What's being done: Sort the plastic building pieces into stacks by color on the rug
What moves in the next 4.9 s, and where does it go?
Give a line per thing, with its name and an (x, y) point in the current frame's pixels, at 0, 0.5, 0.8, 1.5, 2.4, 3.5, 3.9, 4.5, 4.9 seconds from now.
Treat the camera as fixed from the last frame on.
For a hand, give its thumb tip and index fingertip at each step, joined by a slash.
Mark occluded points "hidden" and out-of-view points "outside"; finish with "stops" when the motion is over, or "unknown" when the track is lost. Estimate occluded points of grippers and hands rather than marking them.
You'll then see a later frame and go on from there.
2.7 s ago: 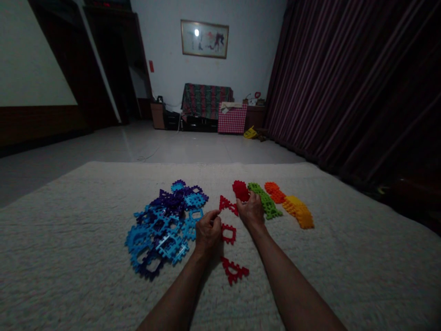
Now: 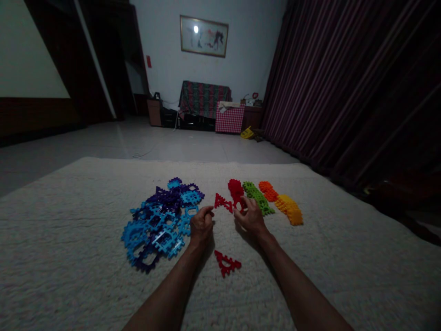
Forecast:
red triangular building piece: (226, 264) (226, 264) (226, 264) (226, 264) (226, 264) (227, 220) (226, 218) (232, 215) (234, 217)
red triangular building piece: (222, 202) (222, 202) (222, 202) (222, 202) (229, 208) (226, 209) stops
left hand: (209, 215)/(214, 209) (209, 215)/(214, 209) (210, 216)/(216, 209) (218, 229)/(221, 233) (230, 212)/(230, 208) (217, 215)/(220, 210) (217, 218)/(222, 214) (218, 219)/(223, 216) (218, 221)/(222, 218)
right hand: (236, 208)/(238, 199) (234, 195)/(240, 191) (241, 205)/(243, 198) (240, 223)/(232, 220) (241, 220)/(233, 217) (244, 218)/(238, 212) (233, 228)/(227, 219) (245, 222)/(238, 216) (246, 223)/(238, 214)

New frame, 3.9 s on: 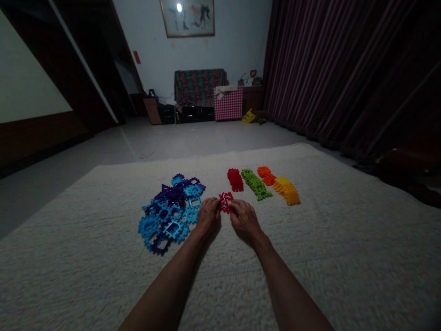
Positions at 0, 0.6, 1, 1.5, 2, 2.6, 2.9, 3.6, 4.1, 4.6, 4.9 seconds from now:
red triangular building piece: (226, 205) (231, 202) (233, 203) (235, 210) (235, 209) (236, 208) (240, 196) (238, 185) stops
right hand: (233, 213)/(227, 206) (242, 207)/(236, 203) (244, 208)/(237, 201) (243, 208)/(237, 201) (229, 210)/(239, 203) (231, 212)/(238, 207) (235, 199)/(241, 192) (234, 190)/(242, 180) (232, 205)/(223, 194) (228, 205)/(220, 201) (228, 203)/(220, 199)

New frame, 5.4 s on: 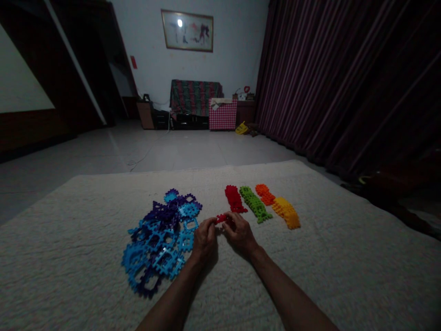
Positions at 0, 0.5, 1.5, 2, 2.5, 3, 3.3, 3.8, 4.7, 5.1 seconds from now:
red triangular building piece: (221, 219) (221, 218) (224, 218) (223, 216) (220, 223) (219, 232) (215, 234) (238, 216) stops
left hand: (212, 225)/(217, 221) (216, 228)/(221, 224) (216, 227)/(220, 224) (215, 226)/(219, 223) (213, 226)/(217, 222) (206, 224)/(211, 219) (206, 224)/(211, 219) (208, 224)/(212, 219) (218, 232)/(222, 231) (218, 248)/(220, 254)
right hand: (225, 223)/(223, 216) (219, 230)/(220, 214) (231, 213)/(240, 202) (226, 219)/(225, 210) (226, 229)/(219, 225) (216, 235)/(218, 224) (215, 237)/(214, 233) (235, 218)/(238, 208) (235, 236)/(231, 234) (234, 237)/(231, 232)

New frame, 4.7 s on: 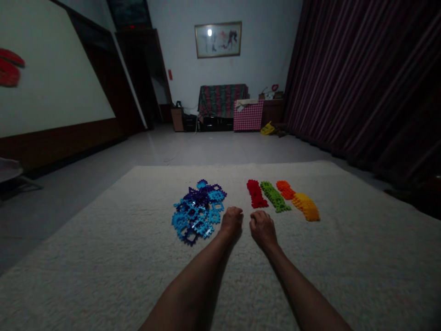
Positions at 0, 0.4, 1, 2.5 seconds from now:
left hand: (239, 215)/(243, 215) (240, 225)/(241, 230) (209, 206)/(207, 202) (188, 201)/(190, 197)

